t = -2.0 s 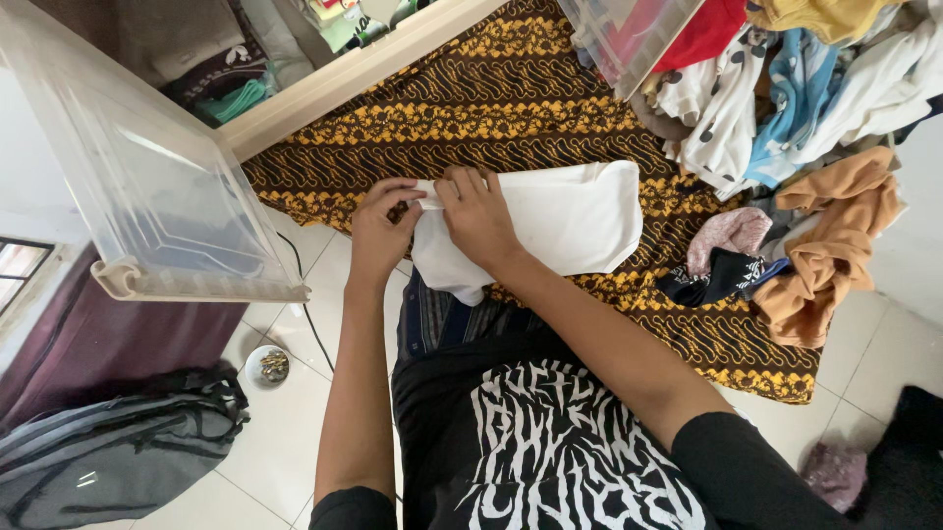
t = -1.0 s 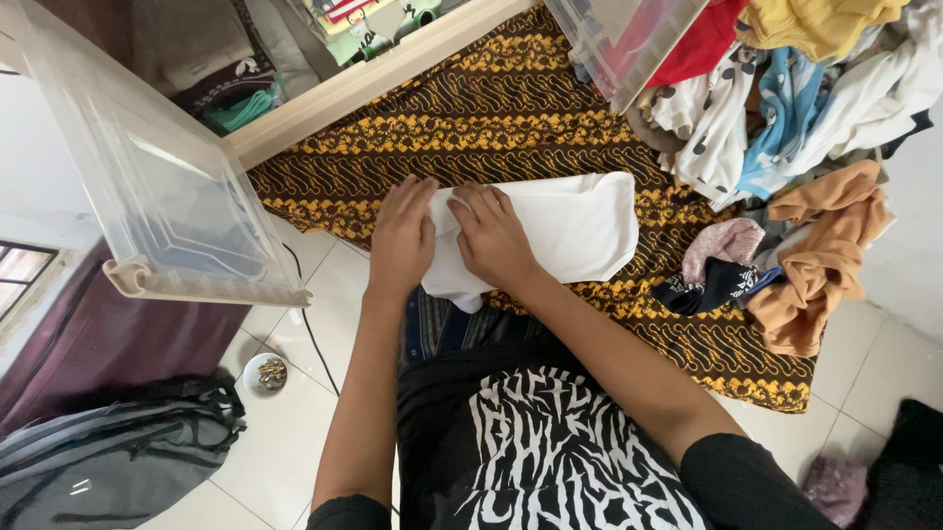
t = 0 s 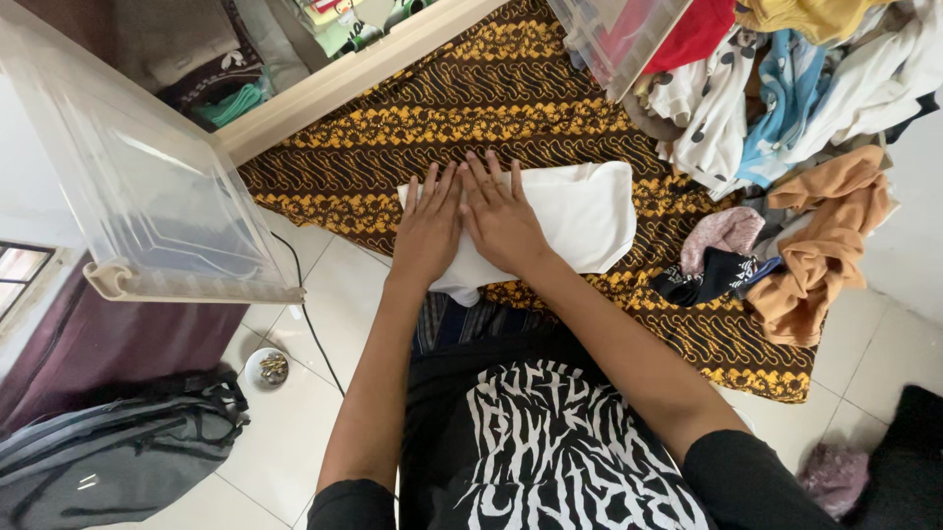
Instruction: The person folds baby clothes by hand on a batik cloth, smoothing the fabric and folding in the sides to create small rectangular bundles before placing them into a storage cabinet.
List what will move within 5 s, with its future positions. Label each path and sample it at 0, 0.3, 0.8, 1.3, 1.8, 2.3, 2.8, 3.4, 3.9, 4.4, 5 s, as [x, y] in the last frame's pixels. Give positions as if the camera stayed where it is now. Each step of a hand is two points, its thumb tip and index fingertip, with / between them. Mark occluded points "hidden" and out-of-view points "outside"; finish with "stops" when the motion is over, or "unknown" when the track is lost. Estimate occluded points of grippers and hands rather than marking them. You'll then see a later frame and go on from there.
left hand: [461, 208]/[455, 170] [460, 208]/[457, 170] [458, 210]/[458, 173] [459, 209]/[460, 175] [461, 211]/[472, 179] [463, 212]/[473, 181] [462, 212]/[473, 183] [462, 212]/[473, 182] [458, 208]/[461, 174] [453, 208]/[449, 171] [446, 204]/[447, 173]
right hand: [465, 206]/[469, 164] [487, 213]/[501, 168] [589, 197]/[580, 166] [596, 188]/[589, 177] [527, 207]/[525, 170] [497, 216]/[516, 168] [540, 207]/[566, 165] [539, 207]/[562, 167] [502, 234]/[502, 190] [465, 217]/[472, 170] [532, 222]/[543, 177]

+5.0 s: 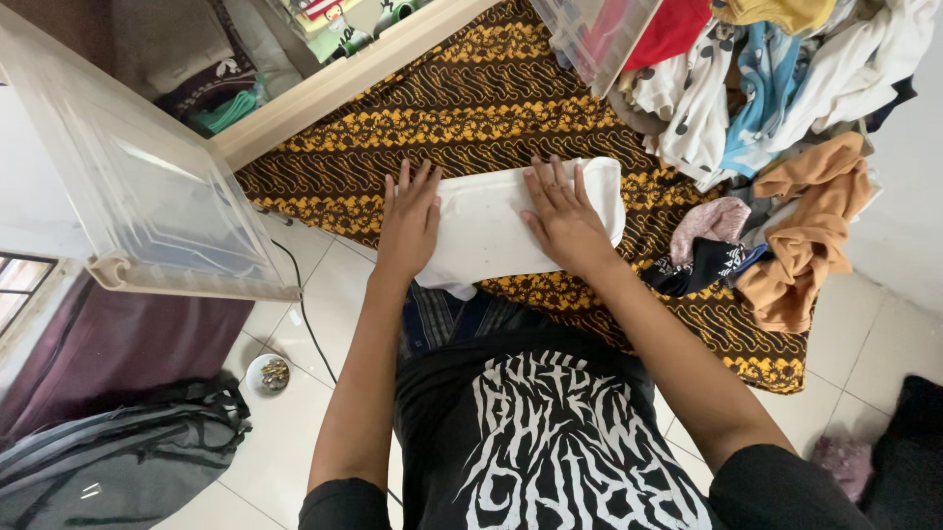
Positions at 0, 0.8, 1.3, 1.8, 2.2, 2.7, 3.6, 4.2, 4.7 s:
white baby shirt: [510, 222] [507, 225] [507, 226] [505, 215] [501, 194] stops
left hand: [437, 198]/[438, 168] [389, 199]/[388, 185] [417, 206]/[399, 197] [409, 194]/[408, 188] [412, 160]/[404, 149] [397, 173]/[394, 151] [378, 252]/[388, 212] [404, 237]/[392, 200] [412, 217]/[412, 209]
right hand: [523, 214]/[532, 169] [552, 179]/[540, 166] [556, 178]/[559, 162] [575, 161]/[578, 150] [568, 141]/[571, 129] [564, 159]/[559, 132] [439, 279]/[433, 268] [433, 205]/[431, 195] [450, 242]/[457, 169]

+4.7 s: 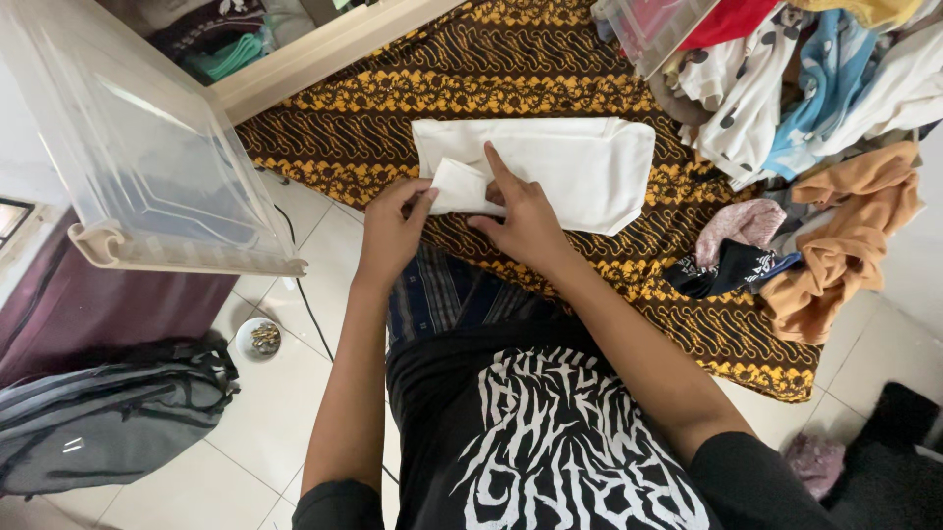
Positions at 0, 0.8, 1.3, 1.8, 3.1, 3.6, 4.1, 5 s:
left hand: [433, 194]/[432, 185] [431, 188]/[429, 182] [432, 190]/[430, 182] [431, 191]/[428, 181] [429, 195]/[429, 187] [427, 198]/[430, 188] [433, 203]/[423, 179] [421, 203]/[407, 173]
right hand: [471, 224]/[486, 145] [614, 198]/[618, 174] [605, 196]/[609, 174] [604, 194]/[610, 184] [443, 204]/[422, 158] [439, 204]/[436, 181] [442, 185]/[446, 171] [455, 170]/[459, 156]

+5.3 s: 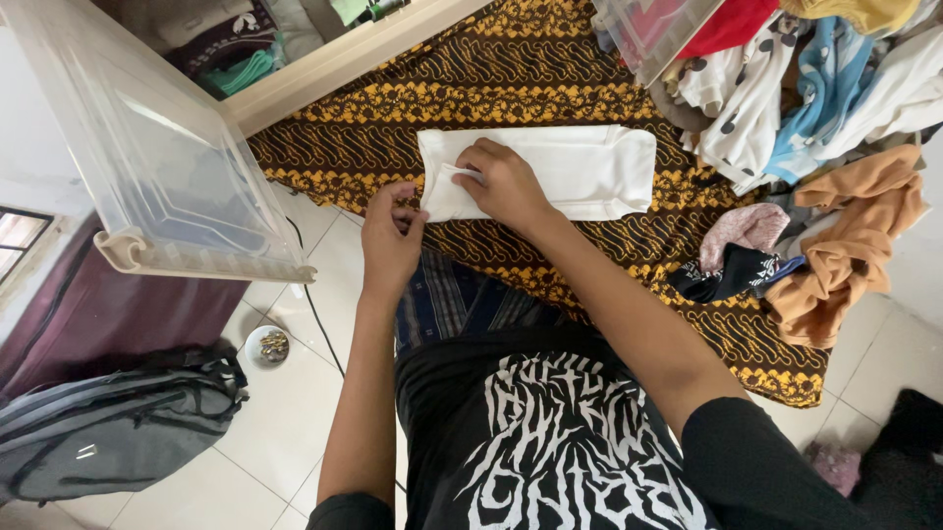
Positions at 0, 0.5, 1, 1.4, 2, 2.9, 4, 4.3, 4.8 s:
left hand: [426, 214]/[412, 185] [423, 209]/[417, 191] [457, 186]/[464, 175] [471, 186]/[468, 173] [465, 178]/[462, 166] [479, 214]/[479, 170] [481, 199]/[475, 155] [482, 199]/[474, 155] [545, 245]/[543, 194]
right hand: [457, 179]/[463, 170] [489, 171]/[489, 164] [599, 201]/[604, 188] [598, 206]/[602, 198] [602, 201]/[609, 179] [538, 242]/[567, 186] [510, 244]/[522, 191] [569, 234]/[585, 182] [569, 234]/[586, 183]

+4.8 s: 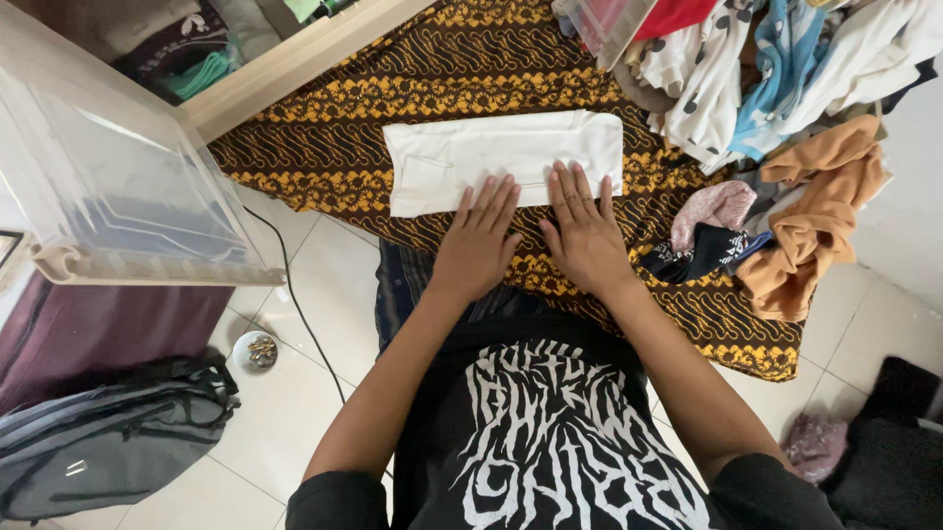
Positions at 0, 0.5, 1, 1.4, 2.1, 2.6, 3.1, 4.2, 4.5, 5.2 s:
left hand: [520, 234]/[514, 184] [444, 222]/[422, 180] [459, 197]/[437, 152] [431, 195]/[408, 151] [453, 198]/[439, 153] [528, 229]/[517, 177] [439, 215]/[421, 174] [446, 201]/[429, 156] [509, 215]/[498, 166] [447, 193]/[430, 151]
right hand: [543, 223]/[557, 170] [544, 225]/[558, 172] [544, 224]/[558, 171] [541, 217]/[552, 170] [534, 224]/[552, 167] [537, 226]/[558, 170] [536, 225]/[556, 172] [529, 234]/[548, 178] [531, 233]/[549, 178] [504, 226]/[519, 178]

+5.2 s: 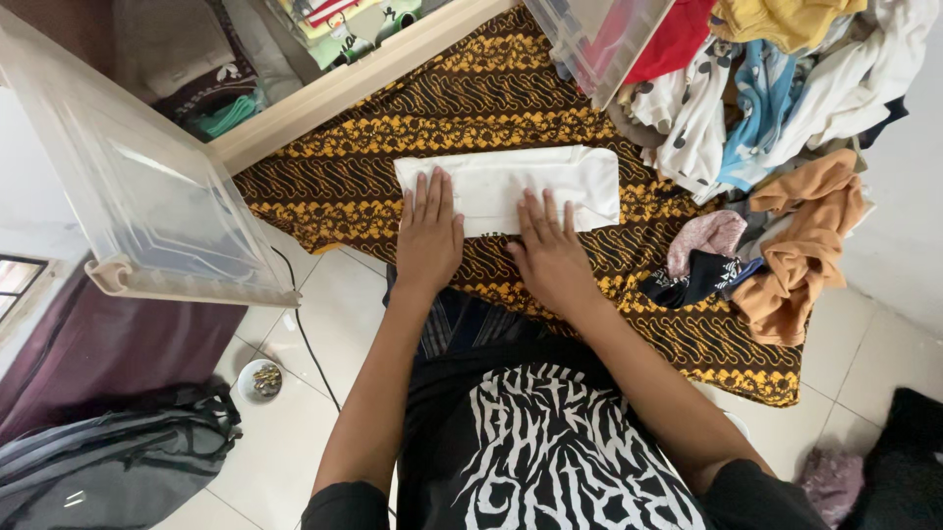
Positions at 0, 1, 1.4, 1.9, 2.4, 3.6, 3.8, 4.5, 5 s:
left hand: [458, 215]/[442, 176] [459, 214]/[446, 175] [459, 215]/[447, 175] [460, 214]/[447, 175] [460, 216]/[447, 175] [455, 224]/[439, 184] [461, 215]/[447, 175] [464, 215]/[453, 175] [575, 211]/[569, 176]
right hand: [511, 246]/[526, 201] [535, 241]/[557, 197] [472, 263]/[482, 212] [536, 240]/[561, 195] [493, 259]/[503, 209] [520, 241]/[541, 199] [470, 262]/[479, 215] [569, 234]/[578, 199] [620, 175]/[635, 169]

